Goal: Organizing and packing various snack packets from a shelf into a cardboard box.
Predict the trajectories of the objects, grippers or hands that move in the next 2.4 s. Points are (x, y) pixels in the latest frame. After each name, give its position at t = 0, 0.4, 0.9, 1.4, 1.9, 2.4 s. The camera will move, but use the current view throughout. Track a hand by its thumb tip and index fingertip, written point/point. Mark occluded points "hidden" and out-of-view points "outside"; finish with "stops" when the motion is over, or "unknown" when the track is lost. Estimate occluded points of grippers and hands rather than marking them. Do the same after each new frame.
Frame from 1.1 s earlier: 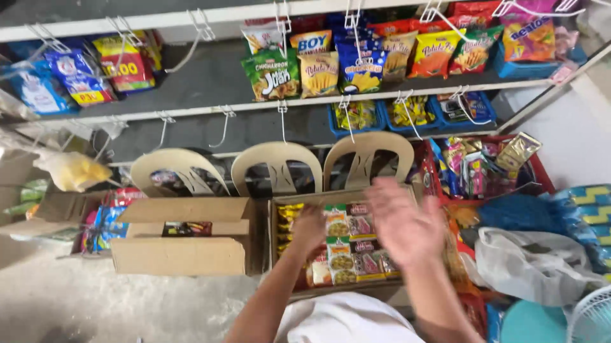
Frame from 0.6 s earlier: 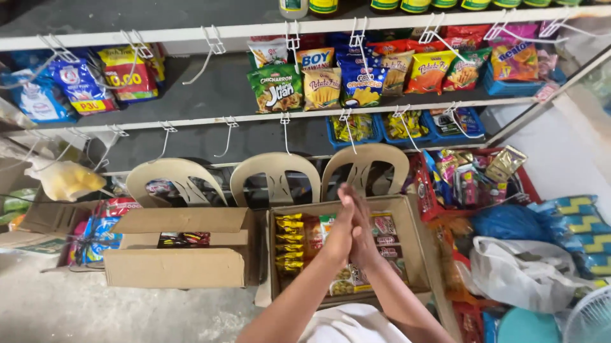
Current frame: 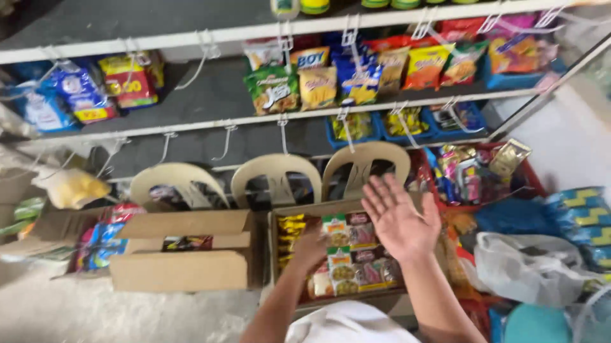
left hand: (331, 237)/(325, 222) (365, 202)/(376, 202) (411, 258)/(418, 224) (327, 220)/(324, 223) (337, 216)/(350, 213) (366, 250)/(366, 219)
right hand: (428, 190)/(383, 176) (400, 214)/(392, 186) (410, 211)/(362, 203) (387, 211)/(361, 192) (343, 229)/(338, 197) (357, 197)/(320, 201)

